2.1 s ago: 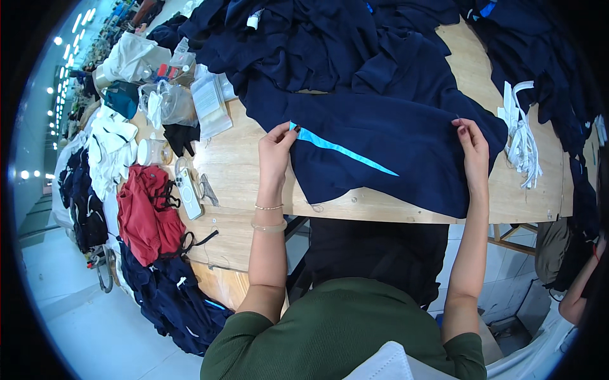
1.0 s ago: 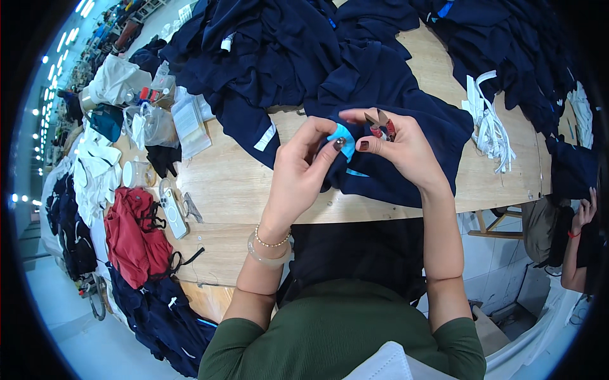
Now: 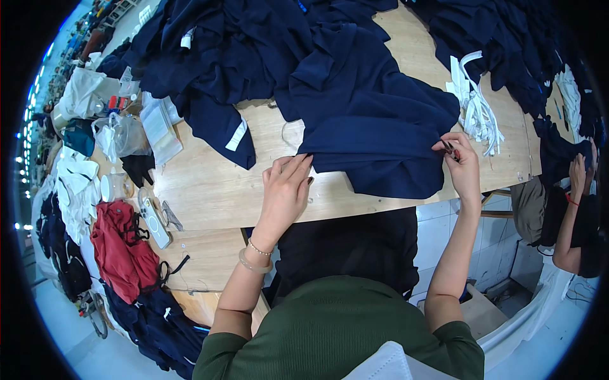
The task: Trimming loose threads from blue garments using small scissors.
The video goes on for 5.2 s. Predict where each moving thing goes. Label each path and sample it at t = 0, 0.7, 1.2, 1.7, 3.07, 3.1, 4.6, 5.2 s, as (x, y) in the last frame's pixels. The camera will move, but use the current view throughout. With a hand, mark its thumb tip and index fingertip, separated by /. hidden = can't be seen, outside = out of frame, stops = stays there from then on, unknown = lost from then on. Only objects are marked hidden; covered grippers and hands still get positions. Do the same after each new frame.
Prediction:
red-handled thread snips: (450, 150) (383, 171) (401, 160) (386, 156) (393, 155) (382, 149) (398, 111) (364, 154)
navy shorts with light blue stripe: (376, 133) (366, 117) (372, 113) (375, 111) (368, 113) (368, 113) (372, 113) (378, 103)
left hand: (307, 180)/(313, 162) (298, 149)/(319, 146) (311, 152)/(329, 144) (317, 152)/(334, 151) (332, 173)/(327, 164) (324, 165)/(315, 159) (322, 144)/(339, 146) (336, 147)/(350, 154)
right hand: (444, 155)/(438, 145) (371, 159)/(372, 151) (392, 169)/(404, 154) (377, 164)/(394, 148) (371, 153)/(381, 138) (361, 150)/(372, 133) (376, 113)/(377, 107) (354, 131)/(361, 130)

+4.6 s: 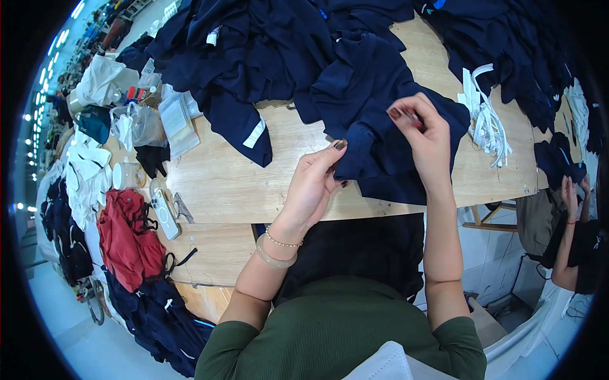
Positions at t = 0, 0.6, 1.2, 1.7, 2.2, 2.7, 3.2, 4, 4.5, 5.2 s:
red-handled thread snips: (411, 118) (377, 156) (406, 141) (388, 138) (389, 140) (390, 147) (393, 146) (412, 135) (425, 169) (494, 171)
navy shorts with light blue stripe: (385, 119) (391, 109) (389, 113) (389, 111) (390, 112) (389, 111) (389, 112) (383, 113) (389, 118) (412, 136)
left hand: (337, 145)/(354, 148) (351, 149)/(364, 157) (346, 145)/(359, 148) (350, 146)/(363, 151) (341, 146)/(356, 146) (337, 142)/(352, 143) (340, 141)/(346, 131) (325, 139)/(330, 126) (384, 181)/(390, 154) (327, 136)/(327, 120)
right hand: (390, 118)/(390, 112) (368, 134)/(375, 133) (398, 146)/(406, 135) (382, 147)/(392, 131) (384, 149)/(392, 132) (384, 156)/(395, 138) (385, 156)/(396, 137) (411, 144)/(417, 128) (406, 162)/(397, 156) (478, 166)/(473, 160)

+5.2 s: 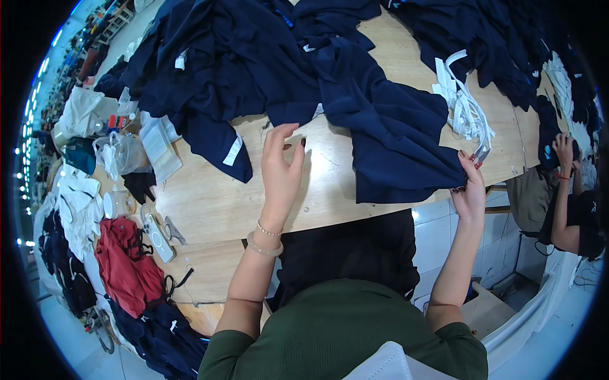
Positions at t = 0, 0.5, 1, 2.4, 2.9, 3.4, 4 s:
red-handled thread snips: (478, 158) (478, 163) (467, 116) hidden hidden hidden (436, 2)
navy shorts with light blue stripe: (390, 133) (395, 133) (349, 136) hidden (565, 106) (527, 110) (527, 110)
left hand: (303, 145)/(302, 129) (339, 113)/(341, 101) (224, 148)/(222, 147) (225, 118)/(249, 110) (239, 126)/(258, 123) (272, 148)/(288, 146) (288, 155)/(303, 153)
right hand: (461, 155)/(455, 150) (463, 159)/(457, 151) (456, 116)/(453, 117) unknown

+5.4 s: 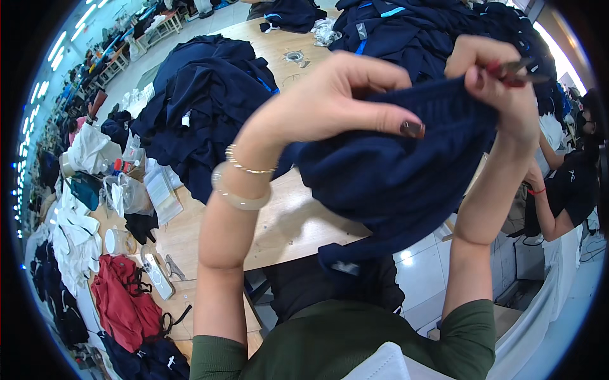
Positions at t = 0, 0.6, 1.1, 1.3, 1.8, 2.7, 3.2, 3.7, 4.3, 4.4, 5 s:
red-handled thread snips: (511, 73) (335, 132) (354, 147) (367, 171) (360, 189) (383, 173) (386, 139) (378, 188) (381, 188) (381, 188) (377, 195)
navy shorts with white labels: (390, 171) (335, 215) (334, 211) (333, 209) (331, 210) (337, 210) (337, 210) (329, 207) (334, 213) (336, 214) (339, 212)
left hand: (403, 124)/(401, 114) (324, 205)/(325, 199) (325, 200)/(327, 194) (327, 194)/(331, 187) (327, 193)/(331, 185) (328, 206)/(332, 195) (330, 218)/(335, 210) (281, 203)/(296, 185) (313, 235)/(315, 221) (314, 233)/(316, 219) (326, 199)/(325, 201)
right hand: (460, 84)/(452, 78) (331, 146)/(328, 145) (351, 157)/(346, 153) (365, 175)/(366, 167) (356, 195)/(363, 181) (365, 184)/(373, 163) (369, 141)/(361, 146) (358, 177)/(353, 179) (368, 185)/(363, 190) (368, 185)/(362, 191) (368, 191)/(362, 194)

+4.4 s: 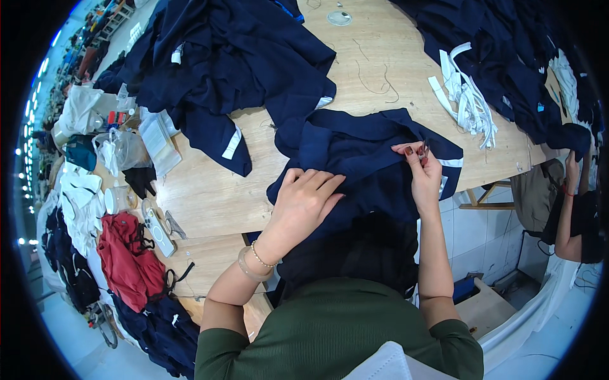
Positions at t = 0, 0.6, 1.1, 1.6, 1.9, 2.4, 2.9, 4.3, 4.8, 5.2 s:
red-handled thread snips: (422, 153) (416, 159) (409, 152) (376, 163) (373, 163) (391, 153) (326, 188) (565, 83) (382, 85) (390, 121)
navy shorts with white labels: (366, 176) (370, 172) (368, 178) (364, 181) (362, 181) (362, 180) (376, 152) (339, 30) (338, 183) (344, 182)
left hand: (337, 196)/(341, 180) (356, 154)/(353, 155) (354, 154)/(355, 152) (347, 144)/(350, 142) (347, 143)/(349, 143) (348, 118)/(350, 111) (385, 33)/(384, 22) (90, 20)/(104, 7) (223, 167)/(227, 168) (322, 142)/(312, 117)
right hand: (409, 147)/(400, 151) (407, 152)/(399, 155) (405, 160)/(401, 163) (379, 167)/(389, 163) (374, 166)/(382, 162) (387, 158)/(399, 152) (332, 187)/(326, 183) (532, 50)/(523, 46) (377, 93)/(375, 91) (375, 110)/(366, 113)

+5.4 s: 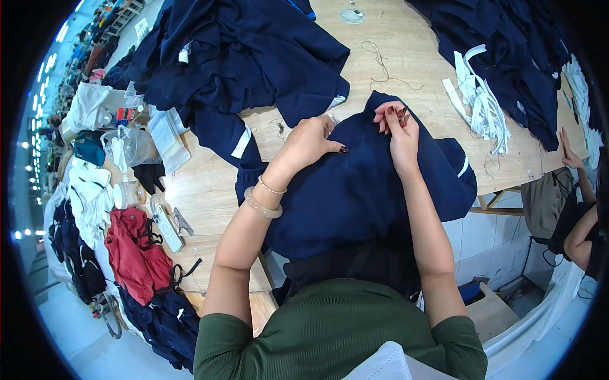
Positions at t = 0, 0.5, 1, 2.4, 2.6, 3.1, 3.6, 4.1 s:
red-handled thread snips: (402, 116) (385, 133) (443, 113) (389, 140) (386, 137) (382, 137) stops
left hand: (339, 148)/(324, 133) (338, 139)/(340, 139) (340, 141)/(342, 140) (351, 143)/(356, 138) (349, 151)/(356, 130) (350, 153)/(354, 129) (350, 154)/(357, 134) (353, 151)/(357, 144)
right hand: (386, 107)/(375, 111) (361, 129)/(360, 119) (419, 104)/(418, 102) (386, 148)/(398, 133) (388, 144)/(399, 130) (385, 143)/(395, 131) (383, 144)/(394, 129) (380, 146)/(392, 129)

